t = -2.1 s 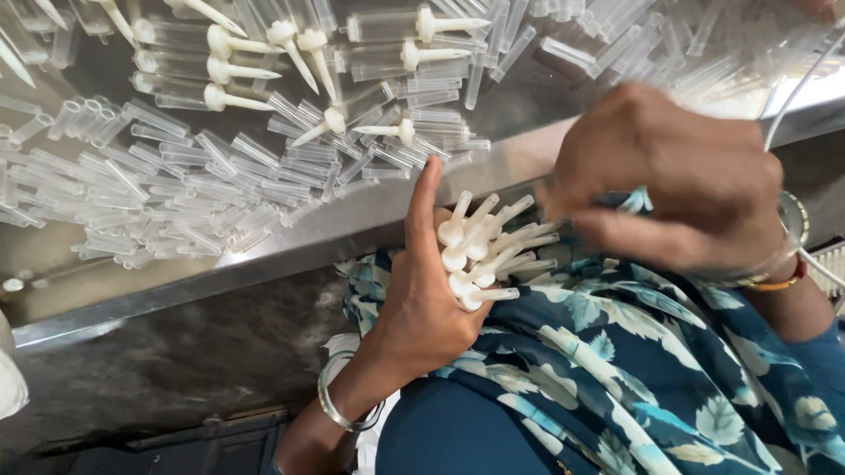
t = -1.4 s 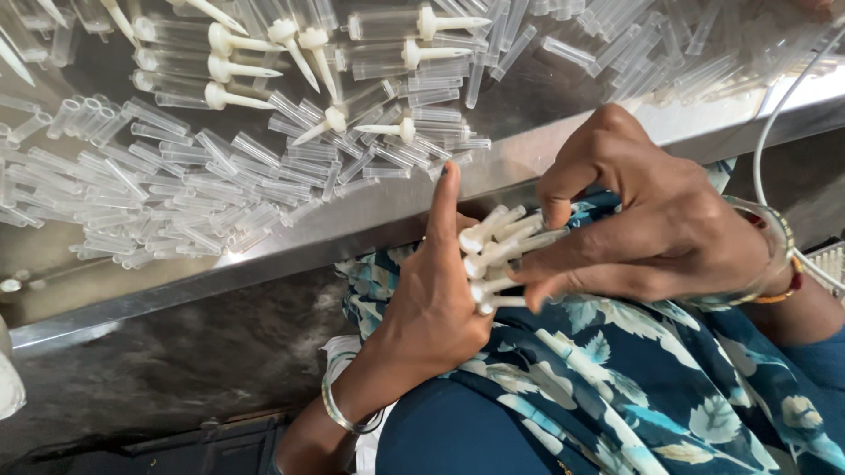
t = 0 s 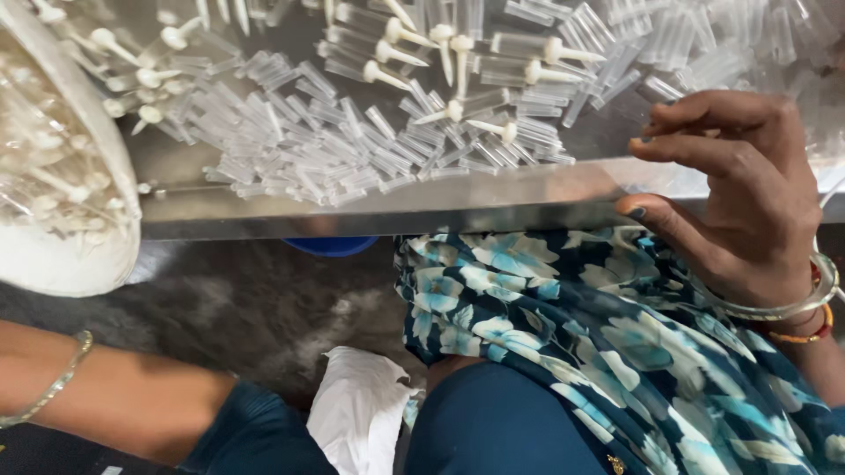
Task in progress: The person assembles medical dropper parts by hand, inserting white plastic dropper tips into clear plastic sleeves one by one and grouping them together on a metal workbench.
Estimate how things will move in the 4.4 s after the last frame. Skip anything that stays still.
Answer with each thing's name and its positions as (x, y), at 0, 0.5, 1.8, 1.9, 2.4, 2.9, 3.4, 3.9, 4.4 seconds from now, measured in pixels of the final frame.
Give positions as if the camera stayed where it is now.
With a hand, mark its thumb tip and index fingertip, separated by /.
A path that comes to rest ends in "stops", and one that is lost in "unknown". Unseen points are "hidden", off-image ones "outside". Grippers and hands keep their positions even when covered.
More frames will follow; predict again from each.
white plastic bowl: (59, 165) (44, 134) (264, 311) (290, 311) (316, 311) (96, 349) (64, 159) (87, 158) (87, 158)
left hand: (28, 295)/outside (70, 237)/(72, 251) (304, 371)/(298, 367) (316, 358)/(311, 359) (310, 350)/(314, 350) (164, 375)/(156, 359) (110, 254)/(115, 223) (201, 202)/(166, 193) (377, 32)/(264, 9)
right hand: (619, 207)/(648, 145) (629, 166)/(645, 119) (653, 133)/(676, 96) (650, 144)/(667, 111) (642, 153)/(666, 124) (623, 170)/(644, 141) (616, 194)/(627, 149) (607, 160)/(653, 31) (552, 160)/(609, 7)

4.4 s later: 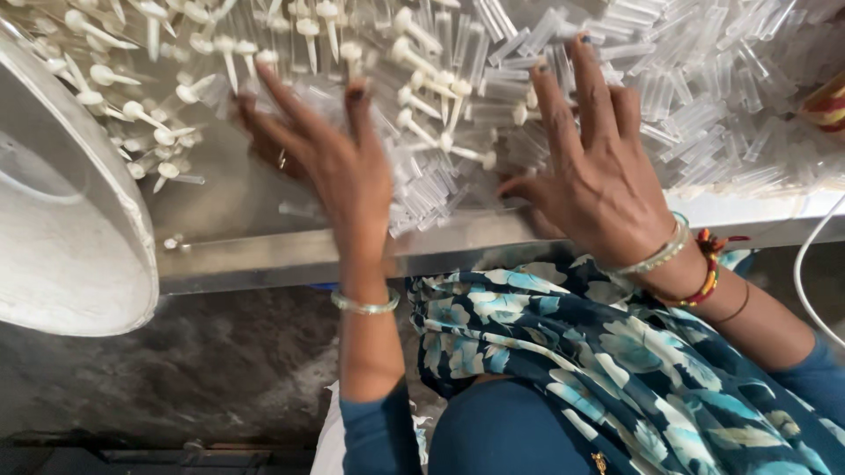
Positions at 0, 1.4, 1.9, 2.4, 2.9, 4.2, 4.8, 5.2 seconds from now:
bunch of white-tipped droppers: hidden (509, 119) (524, 145) (556, 157) (574, 156) (533, 298) (513, 279) (525, 291)
left hand: (355, 94)/(257, 78) (484, 143)/(509, 110) (504, 158)/(540, 140) (521, 158)/(551, 141) (602, 174)/(592, 127) (548, 311)/(554, 239) (542, 291)/(529, 227) (553, 306)/(539, 228)
right hand: (513, 196)/(543, 73) (669, 137)/(680, 97) (621, 176)/(624, 142) (635, 180)/(636, 155) (594, 206)/(606, 165) (590, 301)/(580, 290) (602, 271)/(599, 253) (570, 316)/(560, 284)

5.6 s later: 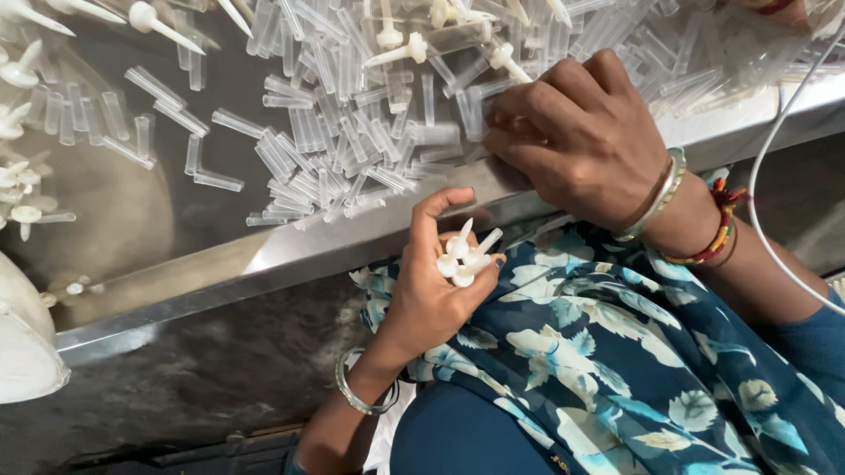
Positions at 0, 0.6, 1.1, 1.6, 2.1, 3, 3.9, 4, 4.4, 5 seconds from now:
bunch of white-tipped droppers: (463, 259) (492, 271) (474, 264) (479, 268) (483, 270) hidden hidden hidden hidden hidden
bunch of white-tipped droppers: hidden hidden hidden hidden hidden hidden (467, 154) (466, 169) (380, 146) (481, 120)
left hand: (498, 265)/(467, 193) (505, 284)/(482, 196) (499, 272)/(473, 196) (498, 278)/(477, 195) (506, 279)/(474, 187) (206, 184)/(164, 156) (474, 166)/(474, 90) (492, 184)/(503, 120) (439, 118)/(424, 84) (458, 85)/(482, 12)
right hand: (516, 157)/(495, 133) (533, 255)/(540, 241) (490, 127)/(480, 100) (530, 258)/(516, 229) (516, 284)/(501, 262) (556, 97)/(545, 71) (548, 129)/(525, 142) (527, 144)/(530, 119) (531, 79)/(550, 28) (597, 63)/(597, 13)

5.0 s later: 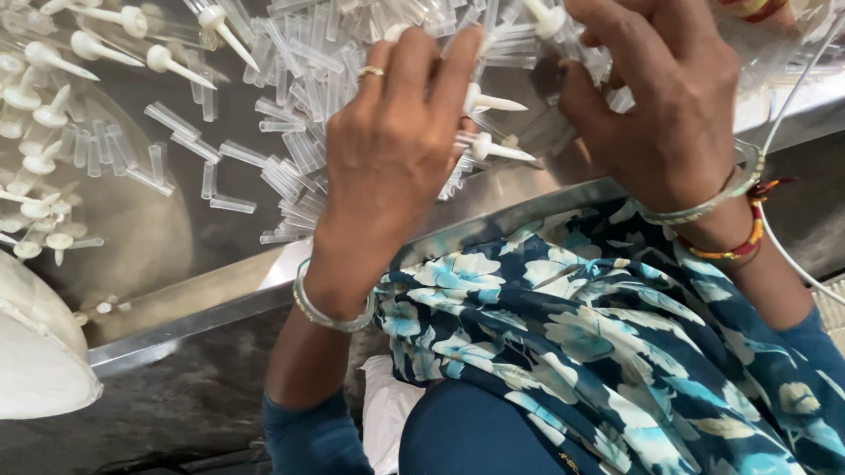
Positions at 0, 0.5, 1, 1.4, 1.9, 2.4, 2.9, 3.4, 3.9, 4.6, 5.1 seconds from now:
bunch of white-tipped droppers: (478, 129) (534, 158) (455, 109) (443, 140) (502, 213) (520, 229) (450, 239) (463, 269) (478, 268) stops
left hand: (456, 97)/(473, 28) (495, 131)/(508, 117) (517, 148)/(506, 94) (513, 157)/(513, 121) (546, 248)/(553, 210) (560, 272)/(561, 229) (504, 264)/(483, 219) (503, 287)/(485, 246) (513, 289)/(489, 223) (509, 296)/(479, 208) (517, 296)/(472, 185)
right hand: (588, 70)/(583, 25) (616, 63)/(625, 36) (516, 157)/(533, 99) (500, 191)/(530, 142) (612, 282)/(512, 173) (619, 281)/(495, 217) (561, 117)/(568, 97) (564, 241)/(548, 226) (533, 260)/(554, 239) (538, 245)/(545, 220) (519, 150)/(547, 136)

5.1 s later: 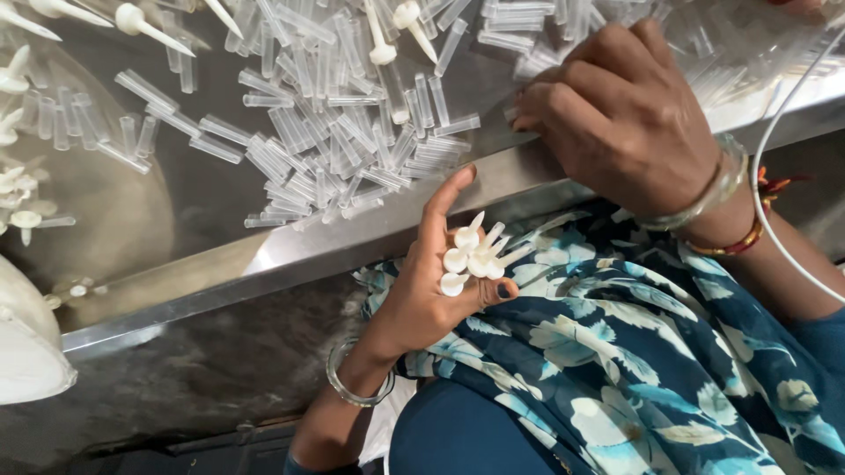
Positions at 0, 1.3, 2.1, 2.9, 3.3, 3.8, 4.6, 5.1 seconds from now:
bunch of white-tipped droppers: (471, 259) (471, 256) (489, 266) (475, 253) (481, 257) (493, 259) (477, 256) (489, 251)
clear plastic sleeve: hidden (484, 92) (520, 228) hidden hidden hidden hidden hidden
left hand: (513, 288)/(467, 171) (513, 285)/(468, 173) (519, 296)/(486, 180) (514, 284)/(470, 174) (519, 284)/(476, 170) (525, 287)/(484, 180) (519, 280)/(467, 170) (495, 284)/(478, 175)
right hand: (518, 133)/(548, 118) (486, 127)/(491, 72) (573, 232)/(549, 216) (501, 137)/(470, 89) (541, 255)/(519, 232) (517, 218)/(486, 207) (543, 304)/(522, 275) (533, 291)/(532, 257)

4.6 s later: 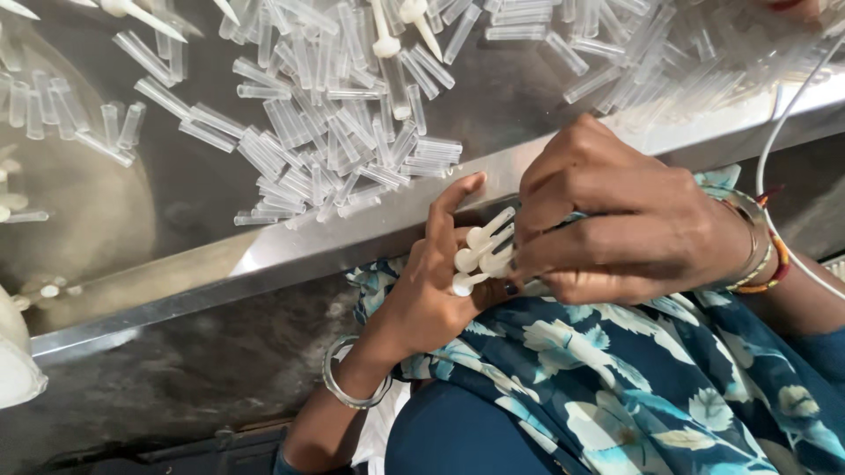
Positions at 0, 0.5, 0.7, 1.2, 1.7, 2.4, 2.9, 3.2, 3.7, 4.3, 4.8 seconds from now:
bunch of white-tipped droppers: (481, 256) (492, 251) (410, 236) (447, 208) (418, 200) (443, 210) (491, 275) (473, 253) (406, 184) hidden hidden
clear dropper with white tip: hidden hidden hidden hidden (493, 226) (533, 142) (517, 42) (517, 42) hidden hidden hidden
clear dropper with white tip: hidden hidden hidden hidden hidden (507, 214) (500, 236) (498, 215) (514, 147) hidden hidden
left hand: (522, 281)/(475, 168) (495, 284)/(485, 174) (437, 248)/(413, 161) (452, 239)/(420, 140) (476, 274)/(434, 165) (473, 240)/(458, 188) (478, 263)/(481, 212) (472, 263)/(474, 199) (434, 193)/(423, 160) (60, 265)/(16, 251) (103, 206)/(73, 201)
right hand: (554, 305)/(532, 275) (540, 292)/(542, 258) (566, 233)/(567, 166) (510, 255)/(497, 229) (547, 202)/(539, 192) (547, 196)/(534, 177) (534, 242)/(516, 215) (536, 216)/(520, 197) (554, 129)/(544, 121) (547, 137)/(542, 82) (528, 64)/(548, 0)

